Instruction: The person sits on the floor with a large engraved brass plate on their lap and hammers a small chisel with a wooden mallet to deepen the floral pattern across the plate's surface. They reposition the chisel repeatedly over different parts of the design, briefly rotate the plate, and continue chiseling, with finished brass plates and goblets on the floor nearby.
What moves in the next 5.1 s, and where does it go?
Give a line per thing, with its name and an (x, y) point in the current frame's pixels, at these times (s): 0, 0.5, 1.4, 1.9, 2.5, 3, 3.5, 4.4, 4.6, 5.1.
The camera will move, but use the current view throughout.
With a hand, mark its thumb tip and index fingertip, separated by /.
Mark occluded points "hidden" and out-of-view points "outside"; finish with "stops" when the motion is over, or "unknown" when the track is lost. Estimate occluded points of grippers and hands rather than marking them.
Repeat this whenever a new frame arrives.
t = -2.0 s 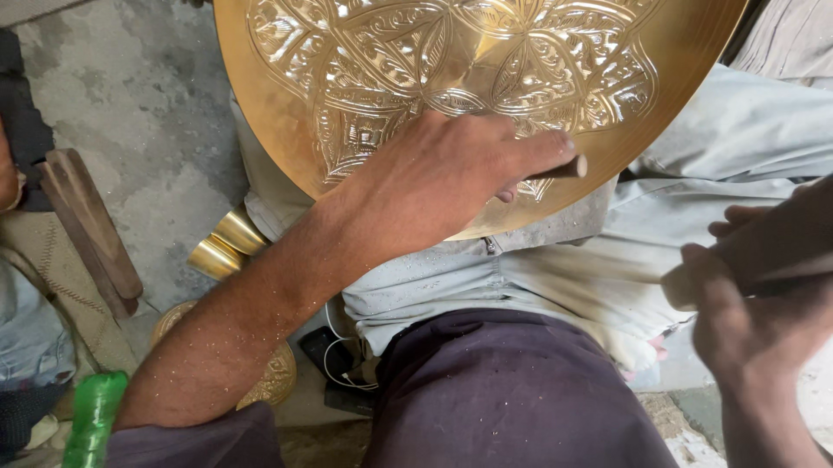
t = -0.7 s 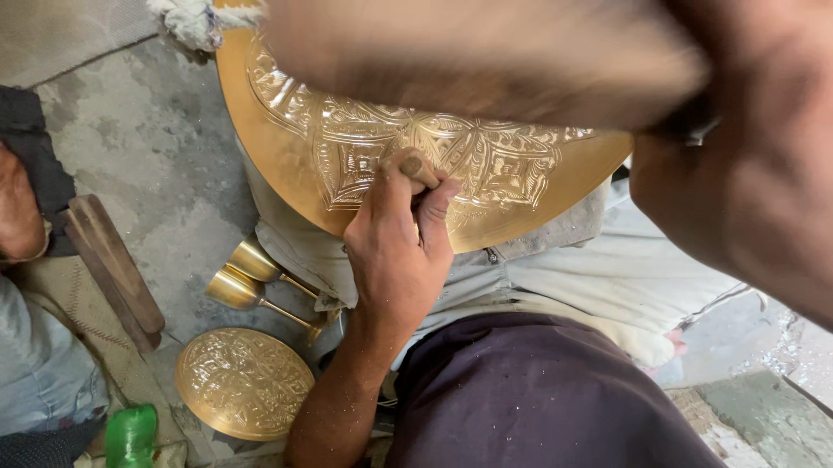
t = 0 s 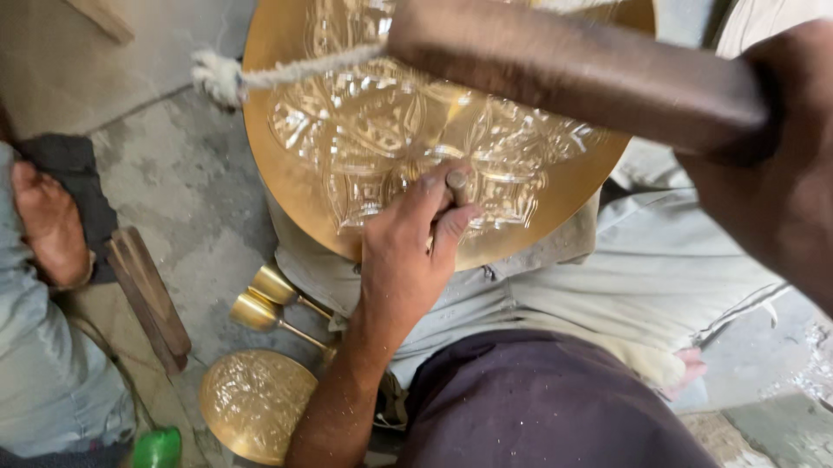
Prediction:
small chisel: (456, 187) (445, 203) (460, 190) (461, 180) (464, 177) hidden hidden (464, 184) stops
flat wooden mallet: (612, 85) (544, 144) (545, 133) (507, 106) (528, 125) (552, 143) (538, 157) (535, 93) (525, 79) (568, 145)
left hand: (473, 205)/(454, 166) (470, 208)/(452, 201) (477, 199)/(464, 191) (480, 195)/(463, 192) (483, 193)/(467, 186) (486, 199)/(471, 184) (485, 198)/(472, 186) (484, 195)/(467, 184) (483, 198)/(467, 179) (482, 197)/(464, 191)
right hand: (667, 139)/(725, 87) (579, 147)/(598, 89) (585, 130)/(603, 85) (583, 135)/(603, 90) (599, 152)/(612, 99) (595, 150)/(617, 107) (615, 161)/(620, 119) (608, 167)/(639, 87) (600, 161)/(624, 87) (605, 152)/(615, 103)

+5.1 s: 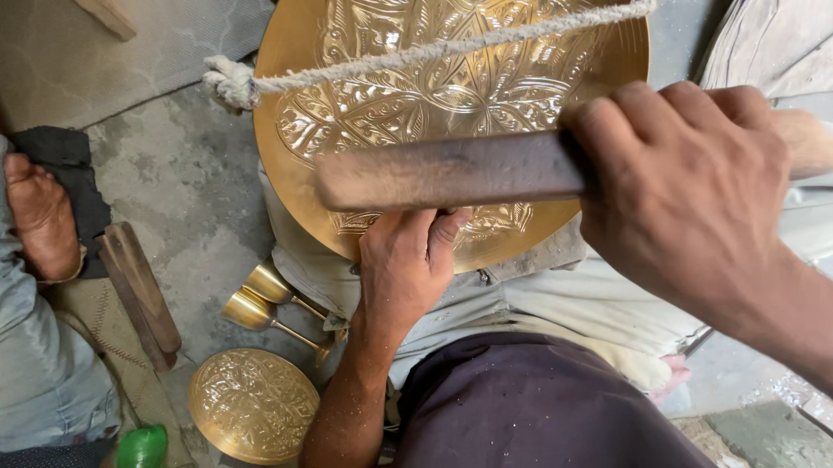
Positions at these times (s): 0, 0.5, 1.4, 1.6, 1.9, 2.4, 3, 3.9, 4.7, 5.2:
large engraved brass plate: (452, 88) (452, 88) (452, 88) (452, 88) (452, 88) (452, 88) (452, 88) (464, 113) (463, 44) (463, 44)
small chisel: (449, 198) (449, 196) (449, 193) (451, 195) (452, 196) (453, 205) (343, 257) (347, 255) (455, 175) (455, 190)
flat wooden mallet: (547, 165) (482, 136) (527, 98) (538, 85) (500, 108) (573, 172) (786, 160) outside outside (613, 102)
left hand: (465, 212)/(449, 205) (466, 209)/(451, 195) (466, 210)/(452, 196) (467, 209)/(453, 199) (467, 209)/(457, 193) (468, 209)/(454, 193) (387, 253)/(369, 245) (385, 255)/(360, 250) (476, 189)/(455, 168) (474, 193)/(455, 181)
right hand: (582, 173)/(590, 129) (571, 179)/(583, 126) (579, 176)/(596, 111) (576, 178)/(588, 128) (591, 185)/(605, 122) (613, 183)/(623, 148) (738, 247)/(778, 217) (778, 287)/(789, 266) (774, 130)/outside (689, 86)/(694, 25)

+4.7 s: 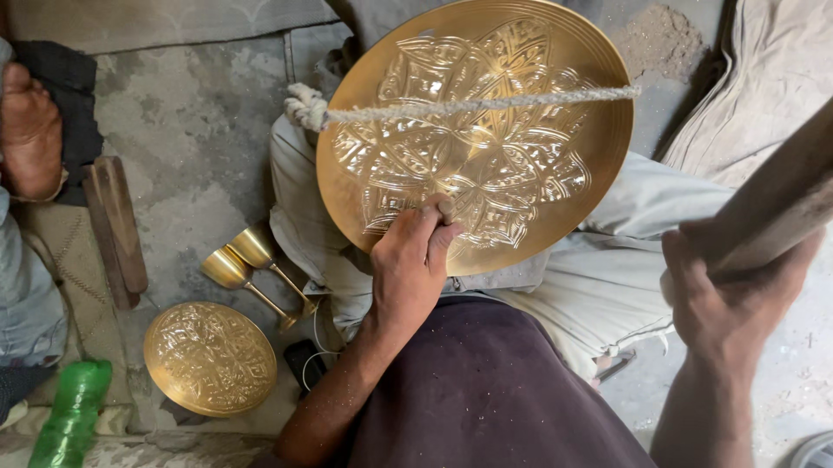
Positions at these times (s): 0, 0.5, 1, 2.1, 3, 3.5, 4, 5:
small chisel: (444, 209) (441, 220) hidden hidden (427, 221) stops
flat wooden mallet: (768, 202) (572, 191) (570, 213) (555, 211) (558, 161) (549, 159) (546, 163) (543, 199)
left hand: (458, 224)/(445, 204) (455, 227)/(443, 213) (449, 228)/(438, 213) (443, 230)/(434, 219) (444, 231)/(433, 216) (441, 230)/(430, 218) (440, 231)/(427, 221) (437, 232)/(425, 225)
right hand: (678, 237)/(743, 208) (626, 195)/(635, 157) (625, 210)/(617, 177) (610, 203)/(599, 161) (601, 215)/(603, 154) (601, 216)/(597, 156) (603, 215)/(605, 163) (613, 225)/(591, 171)

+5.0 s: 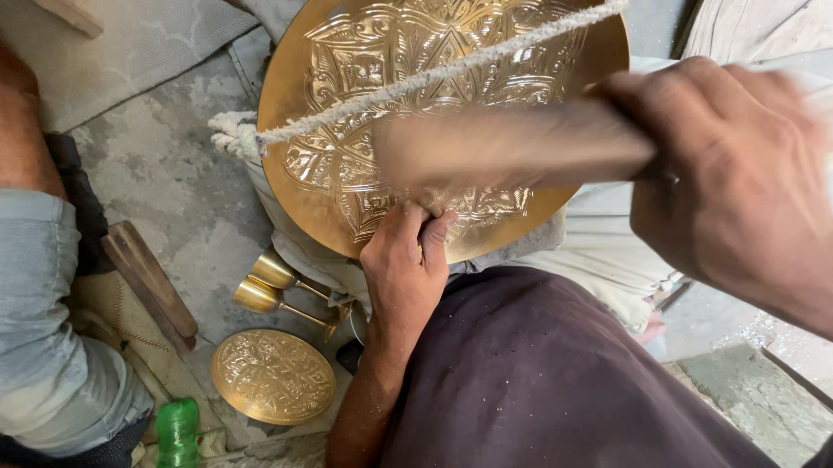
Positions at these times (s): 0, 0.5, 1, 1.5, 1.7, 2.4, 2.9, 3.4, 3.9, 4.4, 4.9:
small chisel: (432, 205) (432, 208) (431, 210) (427, 208) (428, 206) (429, 216) (423, 214) (416, 212) hidden hidden hidden
flat wooden mallet: (560, 143) (562, 161) (574, 151) (551, 124) (556, 127) (563, 161) (571, 172) (590, 164) (593, 170) (590, 186) (588, 187)
left hand: (448, 211)/(433, 207) (445, 213)/(431, 202) (446, 213)/(431, 210) (447, 215)/(433, 210) (449, 216)/(432, 213) (445, 216)/(428, 211) (448, 218)/(433, 207) (443, 214)/(427, 207) (440, 222)/(425, 216) (432, 224)/(419, 218) (432, 222)/(420, 216)
right hand: (655, 151)/(613, 93) (640, 156)/(601, 82) (645, 138)/(614, 86) (648, 147)/(616, 71) (662, 152)/(626, 92) (647, 152)/(618, 96) (660, 158)/(628, 100) (681, 183)/(663, 115) (638, 165)/(624, 118) (615, 185)/(594, 136) (598, 188)/(575, 145)

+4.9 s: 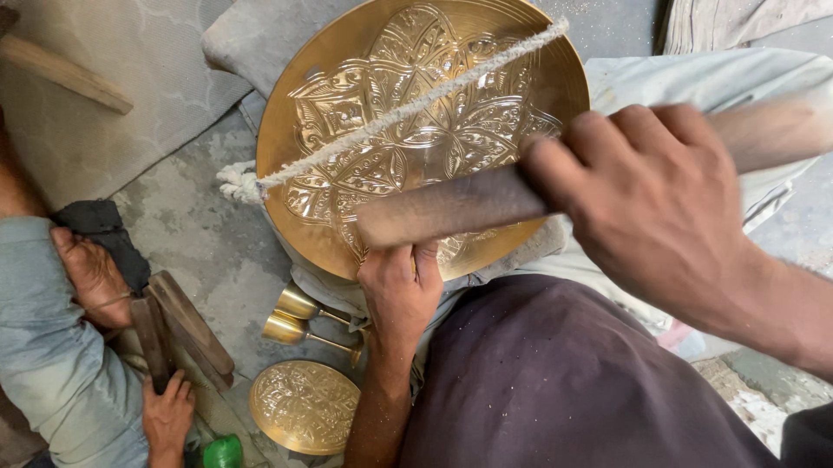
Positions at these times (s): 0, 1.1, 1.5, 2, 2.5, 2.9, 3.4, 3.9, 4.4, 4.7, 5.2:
flat wooden mallet: (566, 178) (570, 178) (535, 161) (557, 167) (556, 167) (568, 179) (525, 185) (466, 191) (452, 208) (509, 197) (536, 200)
left hand: (434, 231)/(422, 226) (440, 232)/(423, 229) (462, 230)/(444, 228) (458, 230)/(441, 223) (459, 229)/(443, 225) (450, 232)/(436, 228) (452, 241)/(433, 239) (453, 242)/(435, 242) (453, 248)/(438, 246) (454, 253)/(446, 276) (457, 252)/(443, 250)
right hand: (577, 178)/(547, 142) (598, 182)/(567, 144) (619, 179)/(602, 117) (600, 159)/(562, 100) (625, 163)/(590, 123) (634, 161)/(604, 127) (609, 170)/(540, 125) (570, 156)/(503, 113) (573, 176)/(517, 127) (586, 186)/(512, 138) (592, 189)/(540, 143)

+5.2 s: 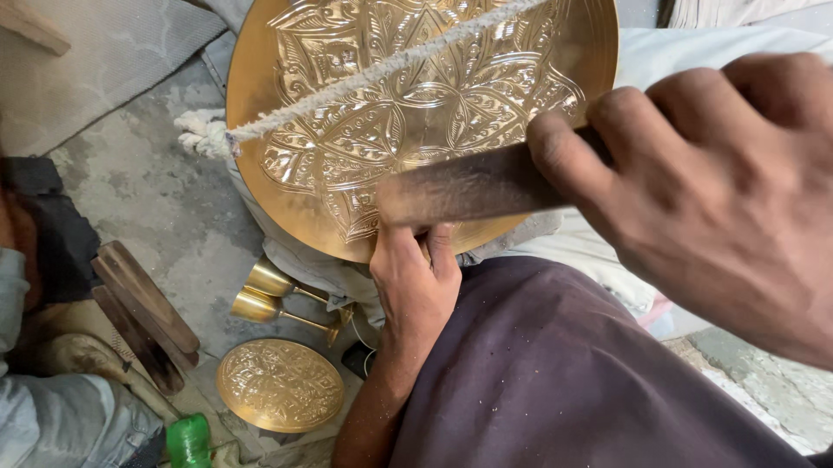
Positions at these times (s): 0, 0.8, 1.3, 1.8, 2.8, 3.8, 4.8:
small chisel: hidden (416, 226) (383, 226) (423, 193) (449, 200) hidden (541, 186)
flat wooden mallet: (547, 173) (553, 173) (652, 87) (696, 84) (630, 89) (532, 203) (735, 140)
left hand: (445, 229)/(430, 226) (443, 232)/(425, 232) (418, 217)/(398, 211) (454, 194)/(434, 190) (473, 193)/(452, 202) (465, 218)/(459, 238) (510, 194)/(542, 166)
right hand: (611, 163)/(558, 106) (623, 165)/(559, 96) (680, 156)/(711, 107) (676, 173)/(725, 102) (656, 53)/(630, 38) (624, 150)/(584, 123) (733, 187)/(749, 158)

